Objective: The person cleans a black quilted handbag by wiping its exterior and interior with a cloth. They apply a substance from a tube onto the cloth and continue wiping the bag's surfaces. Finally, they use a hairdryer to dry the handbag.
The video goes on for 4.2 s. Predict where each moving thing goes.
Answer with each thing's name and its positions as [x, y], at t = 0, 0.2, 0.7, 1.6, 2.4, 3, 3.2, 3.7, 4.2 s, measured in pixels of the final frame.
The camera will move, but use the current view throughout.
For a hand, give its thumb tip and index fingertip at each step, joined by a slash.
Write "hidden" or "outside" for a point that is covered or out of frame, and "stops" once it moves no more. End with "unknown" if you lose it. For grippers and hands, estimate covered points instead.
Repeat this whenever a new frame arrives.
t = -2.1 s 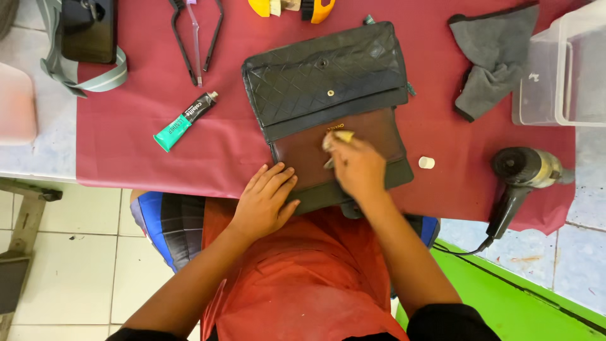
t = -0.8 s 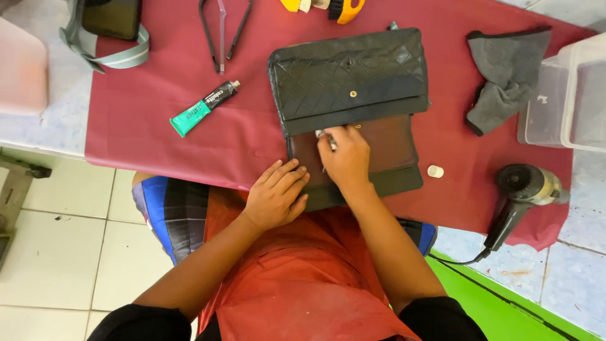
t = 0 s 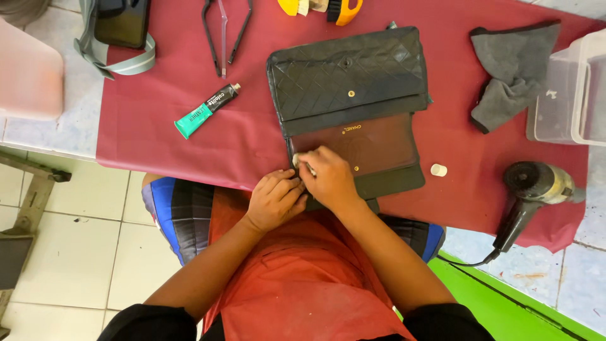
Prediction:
small stained cream cloth: [301, 162] [348, 146] [330, 166] [350, 134] [391, 171] [436, 204] [441, 204] [438, 198] [436, 197]
left hand: [307, 193]/[302, 187] [307, 192]/[303, 187] [307, 193]/[302, 187] [307, 193]/[303, 186] [320, 182]/[319, 164] [409, 195]/[423, 168] [373, 227]/[393, 203] [291, 185]/[285, 166] [283, 118]/[278, 126]
right hand: [301, 164]/[300, 159] [347, 146]/[349, 143] [329, 168]/[331, 165] [350, 135]/[352, 133] [389, 175]/[388, 168] [446, 201]/[445, 189] [453, 203]/[449, 186] [452, 199]/[448, 179] [452, 195]/[446, 185]

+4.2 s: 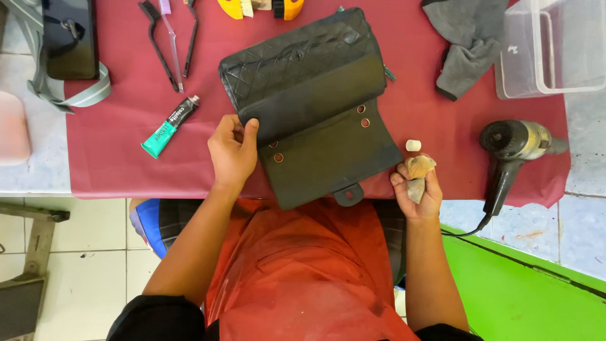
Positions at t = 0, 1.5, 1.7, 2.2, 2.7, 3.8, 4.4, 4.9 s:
black quilted handbag: [311, 106] [310, 103] [311, 105] [312, 92] [312, 93] [310, 96] [309, 101] [309, 112]
small stained cream cloth: [418, 174] [418, 176] [418, 176] [400, 158] [285, 136] [241, 162] [329, 147] [397, 184]
left hand: [250, 121]/[247, 131] [254, 112]/[252, 105] [287, 131]/[258, 99] [270, 97]/[265, 81] [266, 87]/[258, 86] [265, 86]/[249, 93] [267, 96]/[264, 93] [269, 190]/[292, 167]
right hand: [432, 170]/[425, 160] [430, 176]/[425, 157] [429, 175]/[424, 157] [407, 153]/[400, 138] [282, 134]/[284, 131] [238, 164]/[239, 161] [327, 143]/[328, 138] [405, 173]/[404, 173]

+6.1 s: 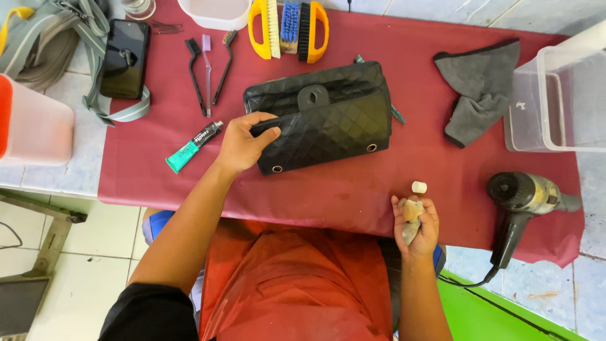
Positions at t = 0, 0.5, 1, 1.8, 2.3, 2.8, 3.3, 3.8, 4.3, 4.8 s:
black quilted handbag: [320, 118] [320, 116] [323, 139] [340, 184] [337, 194] [328, 171] [328, 170] [328, 170] [329, 172] [336, 172]
small stained cream cloth: [411, 217] [413, 216] [414, 214] [415, 217] [421, 224] [428, 230] [423, 227] [424, 231] [416, 207] [425, 201]
left hand: [279, 129]/[279, 121] [283, 141]/[285, 136] [282, 103]/[273, 74] [293, 206]/[294, 213] [296, 241]/[297, 248] [302, 224]/[292, 186] [403, 218]/[394, 177] [291, 209]/[288, 170] [293, 145]/[274, 130] [286, 167]/[261, 122]
right hand: [420, 211]/[418, 205] [422, 210]/[418, 204] [422, 209]/[418, 203] [424, 212]/[420, 204] [433, 215]/[429, 206] [443, 224]/[438, 214] [437, 224]/[434, 212] [441, 227]/[437, 213] [432, 207]/[428, 191] [442, 192]/[438, 173]

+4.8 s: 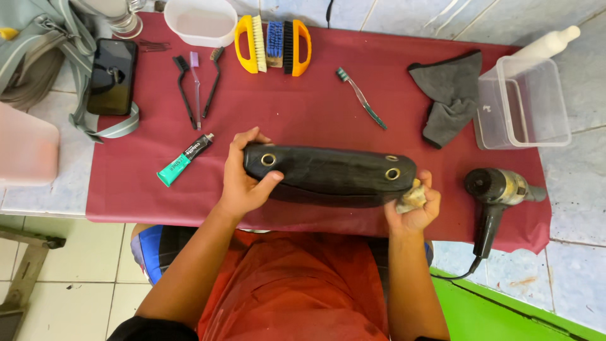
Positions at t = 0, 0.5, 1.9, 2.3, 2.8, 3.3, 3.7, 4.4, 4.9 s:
black quilted handbag: [329, 174] [328, 175] [331, 182] [316, 184] [316, 179] [316, 179] [329, 180] [354, 178] [358, 176]
small stained cream cloth: [412, 198] [412, 199] [408, 207] [401, 206] [404, 204] [407, 203] [435, 214] [384, 183] [315, 193]
small black earpiece: [116, 76] [116, 76] hidden [121, 122] hidden hidden hidden hidden hidden
left hand: [282, 172]/[256, 131] [307, 186]/[303, 161] [125, 66]/[119, 64] [168, 89]/[165, 87] unknown
right hand: [427, 188]/[422, 171] [425, 195]/[421, 179] [421, 196]/[415, 178] [413, 200]/[408, 185] [414, 198]/[411, 185] [419, 197]/[414, 180] [446, 209]/[445, 203] [377, 176]/[379, 175] [323, 184]/[325, 183]

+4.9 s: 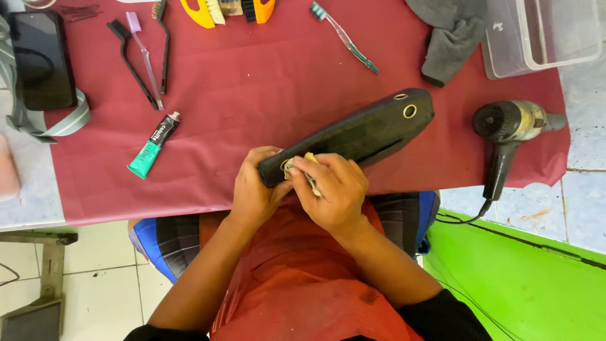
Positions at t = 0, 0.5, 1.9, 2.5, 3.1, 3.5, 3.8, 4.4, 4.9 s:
black quilted handbag: [348, 138] [348, 137] [350, 137] [344, 142] [344, 140] [323, 143] [277, 138] [260, 107] [277, 97]
small stained cream cloth: [299, 169] [347, 142] [291, 167] [430, 126] [418, 124] [453, 99] [441, 59] stops
left hand: [301, 181]/[273, 155] [303, 179]/[277, 156] [294, 172]/[278, 158] [302, 184]/[278, 155] [303, 181]/[281, 154] [276, 177]/[258, 154] [227, 164]/[211, 150] [230, 154]/[187, 119] [271, 126]/[251, 91]
right hand: [306, 157]/[308, 155] [330, 136]/[332, 139] [286, 158]/[283, 162] [431, 112]/[432, 108] [419, 107]/[419, 108] [451, 86]/[450, 83] [419, 77]/[446, 55] [376, 154]/[376, 147] [295, 140]/[292, 129]

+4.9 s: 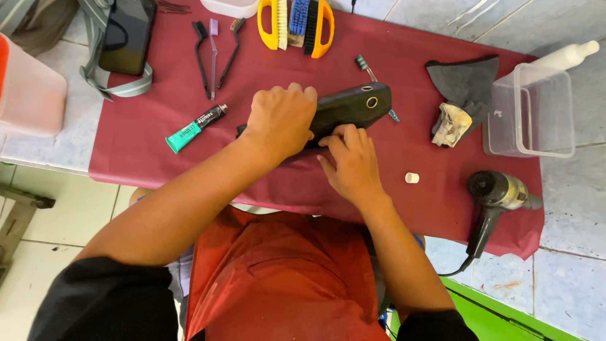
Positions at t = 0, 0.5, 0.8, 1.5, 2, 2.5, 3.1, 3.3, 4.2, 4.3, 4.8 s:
black quilted handbag: [320, 117] [320, 149] [321, 160] [332, 120] [339, 115] [338, 112] [331, 113] [329, 92] [318, 91] stops
small stained cream cloth: [452, 124] [452, 124] [452, 124] [452, 124] [454, 120] [464, 138] [440, 114] [400, 94] [333, 161] [336, 166] [326, 191]
green and black tube: [195, 129] [195, 129] [195, 129] [195, 129] [195, 129] [195, 129] [195, 129] [195, 129] [291, 182] [294, 183] [305, 177]
left hand: [305, 140]/[300, 106] [308, 140]/[307, 150] [311, 161]/[308, 171] [329, 125]/[323, 137] [320, 116]/[317, 126] [324, 111]/[318, 124] [321, 111]/[320, 108] [318, 106]/[306, 73] [299, 196]/[296, 167] [302, 198]/[298, 168] [316, 184]/[315, 157]
right hand: [324, 157]/[325, 146] [330, 197]/[324, 185] [323, 214]/[323, 195] [311, 188]/[327, 155] [440, 127]/[463, 115] [466, 141]/[469, 142] [435, 120]/[450, 121] [399, 98]/[414, 93] [333, 154]/[328, 158] [340, 158]/[331, 167] [325, 175]/[316, 170]

